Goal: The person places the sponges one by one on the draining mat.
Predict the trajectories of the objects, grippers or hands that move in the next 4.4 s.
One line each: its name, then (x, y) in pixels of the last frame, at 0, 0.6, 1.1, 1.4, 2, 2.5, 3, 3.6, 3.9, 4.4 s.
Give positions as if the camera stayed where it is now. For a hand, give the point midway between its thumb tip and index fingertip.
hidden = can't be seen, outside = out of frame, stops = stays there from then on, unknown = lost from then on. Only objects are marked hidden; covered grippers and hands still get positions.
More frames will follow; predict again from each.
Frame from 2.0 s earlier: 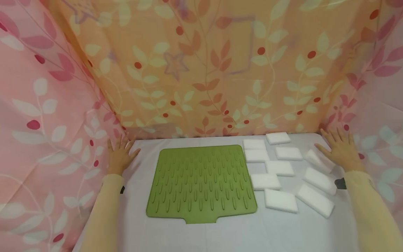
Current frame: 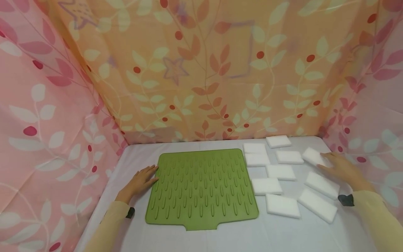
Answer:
white rectangular sponge: (317, 159) (294, 148) (272, 146) (264, 147) (245, 150) (236, 153) (230, 154) stops
right hand: (320, 161) (298, 151) (276, 149) (266, 149) (246, 151) (236, 153) (230, 154) (236, 152) (248, 144) (269, 141)

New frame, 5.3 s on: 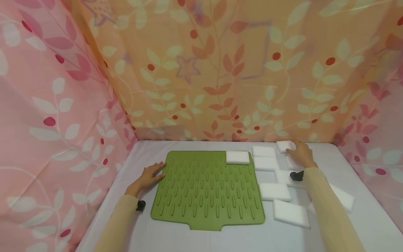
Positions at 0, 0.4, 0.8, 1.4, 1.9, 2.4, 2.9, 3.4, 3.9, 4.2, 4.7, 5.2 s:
white rectangular sponge: (288, 146) (288, 146) (286, 145) (285, 145) (288, 144) (284, 146) (272, 151) (258, 160) (248, 168) (244, 170) (240, 170) (239, 171)
right hand: (290, 145) (290, 146) (290, 147) (291, 146) (293, 145) (289, 147) (277, 152) (263, 162) (252, 170) (248, 172) stops

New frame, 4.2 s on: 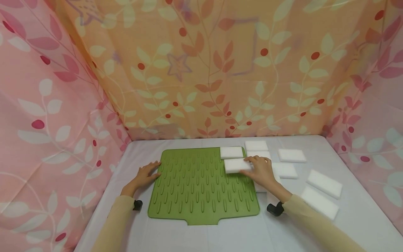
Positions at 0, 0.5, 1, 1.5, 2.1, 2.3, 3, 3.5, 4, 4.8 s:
right hand: (242, 167) (237, 167) (239, 166) (254, 162) (276, 161) (284, 163) (311, 171) (324, 182) (338, 187) (339, 188)

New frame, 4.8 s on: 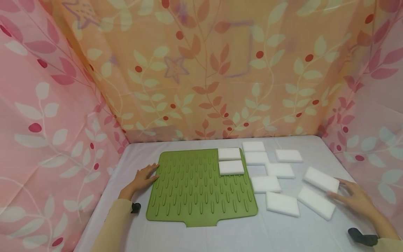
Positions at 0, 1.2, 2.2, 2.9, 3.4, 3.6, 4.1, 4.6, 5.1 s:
white rectangular sponge: (321, 181) (288, 170) (254, 170) (240, 177) (235, 181) stops
right hand: (335, 187) (300, 173) (263, 173) (249, 178) (244, 181) (243, 182) (244, 182) (252, 180) (267, 180)

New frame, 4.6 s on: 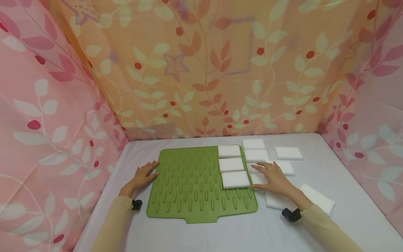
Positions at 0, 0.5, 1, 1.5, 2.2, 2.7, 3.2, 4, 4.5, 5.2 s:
white rectangular sponge: (317, 200) (317, 200) (317, 200) (317, 200) (317, 200) (318, 202) (318, 201) (312, 189) (298, 182) (275, 180)
right hand: (252, 177) (267, 177) (283, 181) (296, 187) (313, 194) (320, 201) (321, 203) (316, 190) (303, 183) (280, 181)

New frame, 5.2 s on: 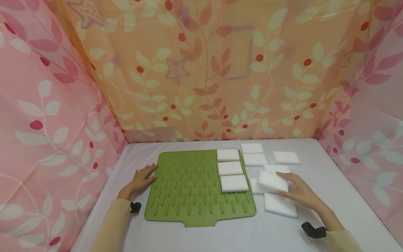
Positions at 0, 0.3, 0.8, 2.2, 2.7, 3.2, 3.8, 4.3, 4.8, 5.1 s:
white rectangular sponge: (273, 183) (263, 184) (254, 186) (239, 200) stops
right hand: (278, 184) (267, 186) (258, 188) (244, 201) (243, 203) (247, 198) (263, 181) (276, 170) (287, 165) (293, 162)

